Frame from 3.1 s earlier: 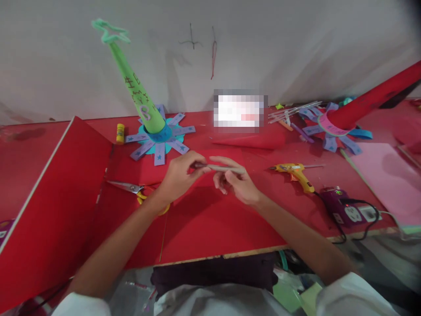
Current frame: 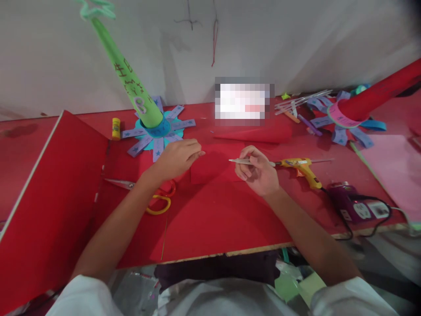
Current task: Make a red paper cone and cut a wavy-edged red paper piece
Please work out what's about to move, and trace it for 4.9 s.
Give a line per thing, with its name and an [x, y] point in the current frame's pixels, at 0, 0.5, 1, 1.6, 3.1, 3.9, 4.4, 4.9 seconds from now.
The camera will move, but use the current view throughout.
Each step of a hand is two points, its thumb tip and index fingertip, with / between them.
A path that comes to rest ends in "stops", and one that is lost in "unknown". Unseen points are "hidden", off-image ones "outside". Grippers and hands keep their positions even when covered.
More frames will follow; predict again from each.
white pen: [247, 162] [244, 166] [219, 168] [214, 171] [208, 170] stops
left hand: [202, 152]/[193, 161] [201, 167]/[205, 166] [197, 177]/[201, 165] [193, 178]/[202, 166] [190, 177]/[201, 166] [191, 178]/[202, 164] stops
right hand: [249, 157]/[244, 161] [237, 169]/[235, 170] [208, 177]/[212, 174] [203, 179]/[207, 177] [198, 180]/[202, 177] stops

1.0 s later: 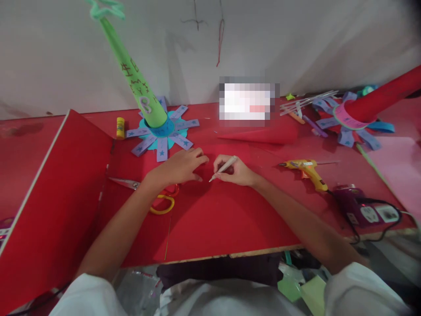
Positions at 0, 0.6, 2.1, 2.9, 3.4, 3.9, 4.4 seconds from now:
white pen: [224, 168] [218, 171] [211, 170] stops
right hand: [212, 177]/[216, 174] [207, 179]/[211, 177] [201, 180]/[206, 177] stops

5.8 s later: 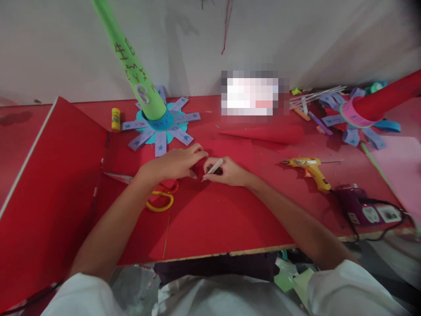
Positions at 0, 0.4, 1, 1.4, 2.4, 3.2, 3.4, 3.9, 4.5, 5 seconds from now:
white pen: [213, 168] [213, 168] [213, 168] [212, 167] [217, 162] [218, 166] [218, 167] [219, 167] [219, 164] [224, 162]
right hand: [202, 178]/[208, 175] [202, 177]/[208, 175] [202, 178]/[207, 175] [202, 176]/[206, 174] [207, 169]/[212, 167] [208, 174]/[211, 172] [209, 174]/[211, 172] [209, 174]/[211, 172] [209, 168]/[213, 168] [214, 166]/[219, 166]

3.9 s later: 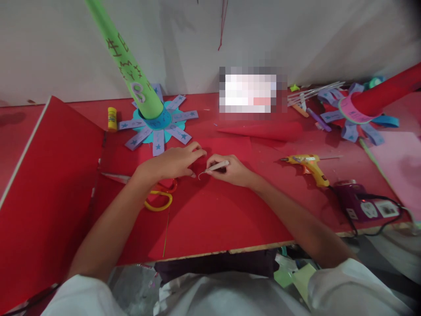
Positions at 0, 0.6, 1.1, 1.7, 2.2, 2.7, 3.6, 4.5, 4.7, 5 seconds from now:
white pen: [217, 166] [218, 162] [223, 160] [226, 163] [229, 163] [234, 159] [242, 163] [250, 159] [251, 159] [254, 166]
left hand: [191, 173]/[205, 158] [191, 173]/[202, 157] [191, 173]/[203, 156] [200, 163]/[202, 155] [200, 161]/[202, 154] [202, 162]/[202, 154] [201, 161]/[215, 163] stops
right hand: [208, 172]/[210, 171] [208, 167]/[211, 166] [213, 165]/[218, 164] [215, 168]/[220, 168] [217, 166]/[220, 167] [224, 163]/[228, 164] [228, 168]/[230, 169] [240, 163]/[242, 165] [240, 163]/[242, 165] [240, 167]/[241, 169]

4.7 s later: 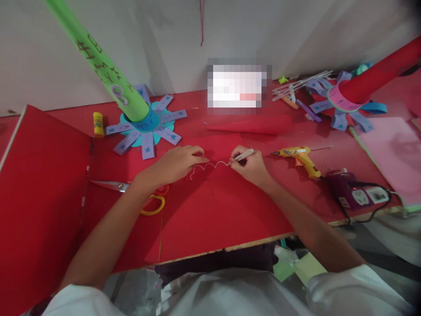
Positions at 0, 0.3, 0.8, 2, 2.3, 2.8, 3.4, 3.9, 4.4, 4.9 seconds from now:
white pen: [241, 156] [245, 162] [248, 159] [257, 159] [257, 158] [257, 159] [258, 158] [258, 157] [262, 156] [264, 156]
right hand: [231, 161]/[233, 162] [231, 165]/[232, 167] [236, 160]/[235, 163] [244, 161]/[244, 164] [244, 159]/[244, 163] [244, 159]/[244, 163] [245, 159]/[244, 163] [245, 157]/[244, 160] [247, 155]/[248, 160] [250, 156]/[253, 163]

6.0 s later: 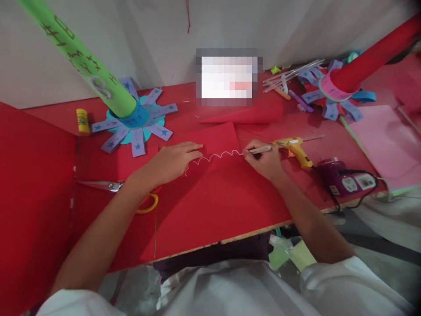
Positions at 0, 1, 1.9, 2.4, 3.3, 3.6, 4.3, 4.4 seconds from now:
right hand: [244, 151]/[248, 158] [245, 152]/[248, 158] [246, 153]/[248, 158] [247, 153]/[249, 159] [249, 155]/[249, 160] [249, 156]/[250, 161] stops

